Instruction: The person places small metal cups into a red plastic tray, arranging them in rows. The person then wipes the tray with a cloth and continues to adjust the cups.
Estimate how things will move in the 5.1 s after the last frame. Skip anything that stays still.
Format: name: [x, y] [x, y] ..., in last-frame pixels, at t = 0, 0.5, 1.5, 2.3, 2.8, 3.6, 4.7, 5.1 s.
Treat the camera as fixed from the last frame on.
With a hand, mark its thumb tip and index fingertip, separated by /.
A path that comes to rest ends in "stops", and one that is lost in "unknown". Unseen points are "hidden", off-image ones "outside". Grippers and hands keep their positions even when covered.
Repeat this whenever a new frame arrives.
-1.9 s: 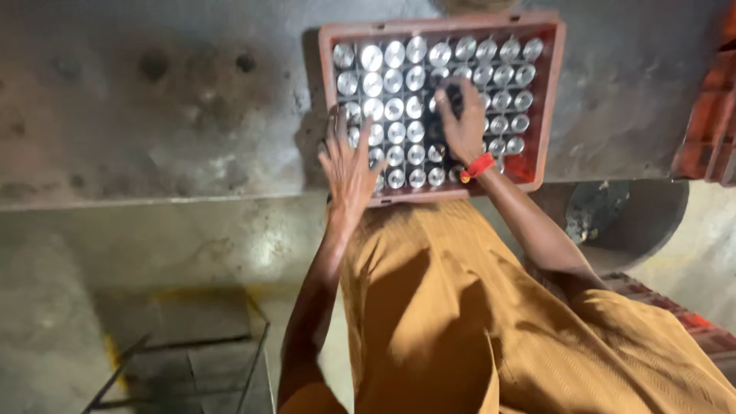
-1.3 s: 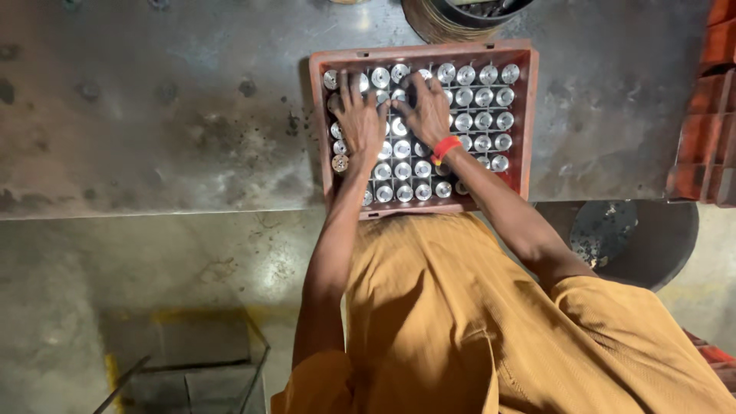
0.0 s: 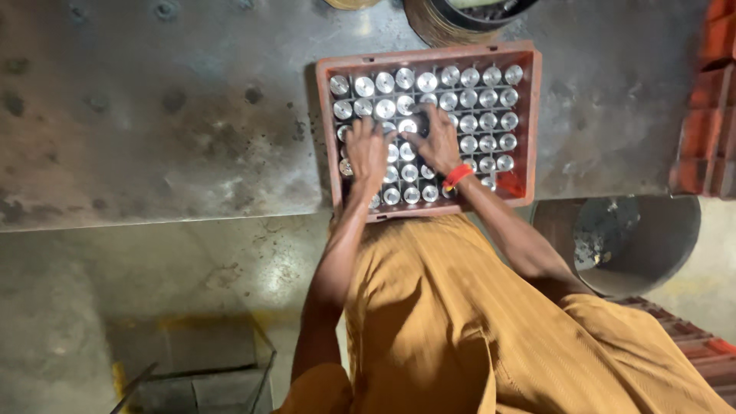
pair of metal cups: [384, 129] [386, 142] [379, 159] [381, 150] [381, 150] [381, 150] hidden hidden
pair of metal cups: [412, 128] [426, 142] [442, 153] hidden hidden hidden hidden hidden
pair of metal cups: hidden hidden hidden [388, 167] [383, 181] [384, 177] hidden hidden
pair of metal cups: hidden hidden hidden [412, 166] [441, 166] hidden hidden hidden
pair of metal cups: hidden hidden hidden hidden [412, 188] [416, 196] [441, 194] [428, 202]
left hand: [402, 129]/[383, 117] [398, 152]/[386, 126] [373, 151]/[366, 140] [399, 174]/[382, 157] [396, 167]/[387, 154] [383, 203]/[397, 185] [389, 199]/[389, 189] [389, 216]/[390, 198]
right hand: [397, 130]/[415, 103] [414, 150]/[430, 125] [451, 142]/[464, 117] [405, 177]/[419, 147] [434, 170]/[435, 158] [422, 203]/[419, 185] [451, 182]/[453, 161] [427, 216]/[425, 193]

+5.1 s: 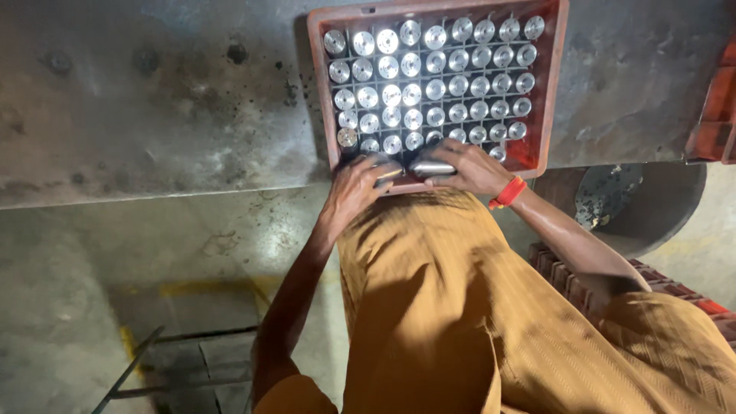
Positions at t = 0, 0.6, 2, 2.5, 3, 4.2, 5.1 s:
pair of metal cups: hidden hidden hidden hidden hidden [468, 74] [502, 84]
left hand: [389, 184]/[390, 165] [366, 168]/[353, 131] [458, 131]/[446, 118] [465, 61]/[437, 57] [461, 70]/[448, 56] [464, 51]/[440, 25] [429, 86]/[414, 61]
right hand: [431, 183]/[428, 158] [445, 137]/[440, 132] [535, 133]/[537, 112] [486, 70]/[498, 37] [468, 68]/[487, 44] [470, 86]/[476, 64] [521, 66]/[535, 43]

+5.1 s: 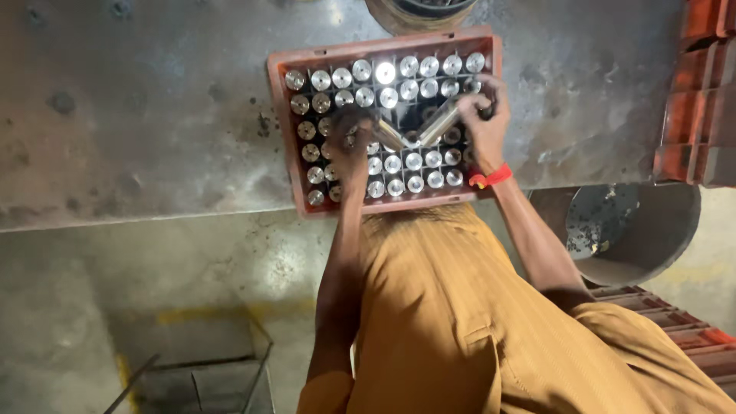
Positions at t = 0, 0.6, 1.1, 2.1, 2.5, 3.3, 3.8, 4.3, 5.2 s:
pair of metal cups: [389, 135] [378, 123] [378, 123] [378, 123] [378, 123] hidden hidden hidden hidden
pair of metal cups: [439, 123] [420, 117] [420, 117] [420, 117] [420, 117] hidden hidden hidden hidden
pair of metal cups: hidden hidden hidden hidden hidden [415, 188] [417, 189] [449, 174] hidden
left hand: [375, 126]/[357, 106] [384, 139]/[384, 126] [406, 135]/[387, 123] [386, 173]/[380, 162] [405, 160]/[389, 148] [388, 191]/[395, 176] [397, 195]/[402, 179] [386, 179]/[393, 174] [432, 101]/[418, 91]
right hand: [449, 108]/[462, 89] [421, 148]/[437, 127] [405, 141]/[425, 111] [427, 169]/[442, 149] [409, 171]/[421, 143] [425, 183]/[426, 166] [422, 199]/[408, 173] [470, 146]/[447, 147] [454, 102]/[462, 79]

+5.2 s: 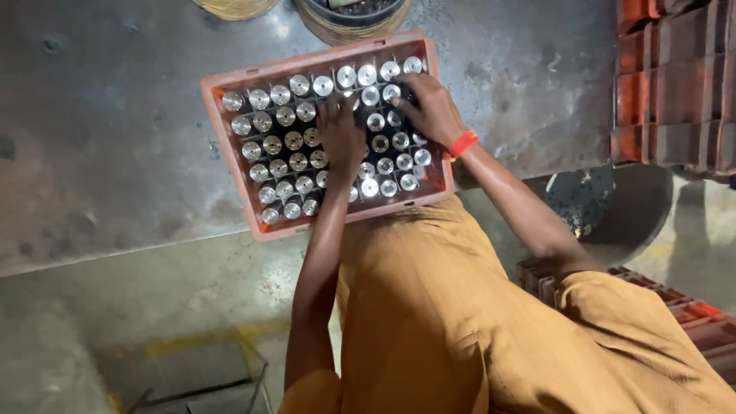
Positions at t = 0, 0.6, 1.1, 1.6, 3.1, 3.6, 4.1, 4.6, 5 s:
pair of metal cups: [350, 101] [362, 111] [338, 103] [338, 103] hidden hidden hidden hidden hidden
pair of metal cups: [394, 93] [445, 78] [401, 90] [401, 90] hidden hidden hidden hidden hidden
pair of metal cups: hidden hidden hidden hidden [363, 155] [365, 130] [365, 130] [365, 130] hidden
pair of metal cups: hidden hidden hidden [402, 115] [441, 140] [408, 115] [408, 115] hidden hidden
pair of metal cups: hidden hidden hidden hidden hidden hidden [383, 166] [378, 181] [377, 171]
pair of metal cups: hidden hidden hidden hidden hidden hidden [407, 165] [421, 175] [414, 161]
left hand: [370, 102]/[355, 94] [339, 83]/[352, 86] [372, 109]/[368, 98] [376, 120]/[369, 110] [347, 134]/[354, 137] [376, 166]/[378, 152] [396, 165]/[381, 152] [388, 187]/[377, 166] [384, 198]/[393, 185]
right hand: [390, 102]/[396, 78] [454, 63]/[439, 62] [408, 112]/[416, 90] [399, 117]/[411, 96] [443, 129]/[448, 113] [417, 156]/[419, 138] [402, 171]/[409, 153] [410, 184]/[420, 163] [411, 190]/[412, 174]

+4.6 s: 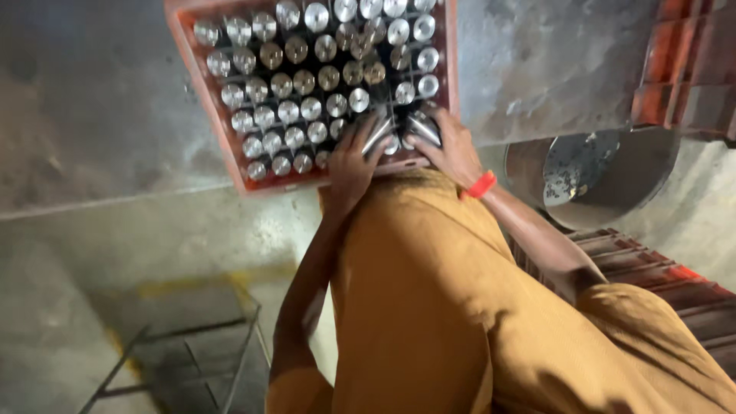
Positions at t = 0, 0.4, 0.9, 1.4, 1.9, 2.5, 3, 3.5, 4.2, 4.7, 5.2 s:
pair of metal cups: [423, 129] [418, 112] hidden hidden hidden hidden hidden hidden hidden hidden hidden
pair of metal cups: hidden [410, 140] [411, 136] [429, 130] [445, 103] [468, 119] [427, 117] hidden hidden hidden hidden
shiny metal cup: hidden hidden hidden hidden hidden hidden hidden [397, 55] [422, 50] [424, 61] hidden
left hand: [386, 141]/[375, 116] [380, 152]/[392, 138] [389, 139]/[389, 132] [370, 123]/[383, 123] [390, 109]/[390, 90] [370, 87]/[393, 59] [369, 63]/[368, 35] [424, 63]/[415, 48] [400, 24]/[408, 27] [414, 70]/[427, 42] [301, 118]/[300, 108]
right hand: [410, 138]/[423, 114] [411, 146]/[415, 127] [414, 145]/[422, 131] [416, 142]/[422, 127] [434, 116]/[445, 103] [471, 118]/[471, 102] [426, 133]/[429, 114] [415, 92]/[428, 70] [424, 122]/[438, 97] [429, 110]/[431, 91] [408, 30]/[423, 6]

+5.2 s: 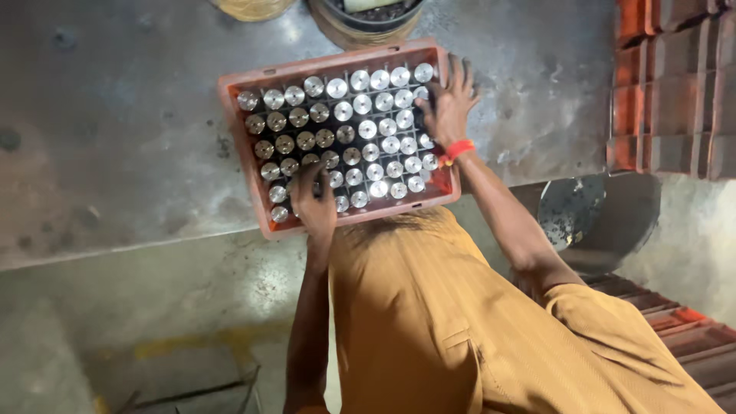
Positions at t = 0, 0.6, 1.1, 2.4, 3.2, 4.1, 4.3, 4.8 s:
red plastic tray: [340, 138] [340, 138] [340, 138] [324, 140] [338, 131] stops
shiny metal cup: [423, 97] [436, 113] [419, 110] hidden hidden hidden hidden hidden
left hand: [323, 170]/[323, 161] [272, 203]/[269, 196] [249, 184]/[235, 181] [244, 132]/[239, 135] [251, 127]/[245, 138] [251, 125]/[247, 145] [250, 125]/[244, 142] [276, 166]/[289, 157]
right hand: [412, 98]/[423, 81] [423, 120]/[445, 96] [414, 126]/[422, 106] [427, 95]/[438, 88] outside unknown

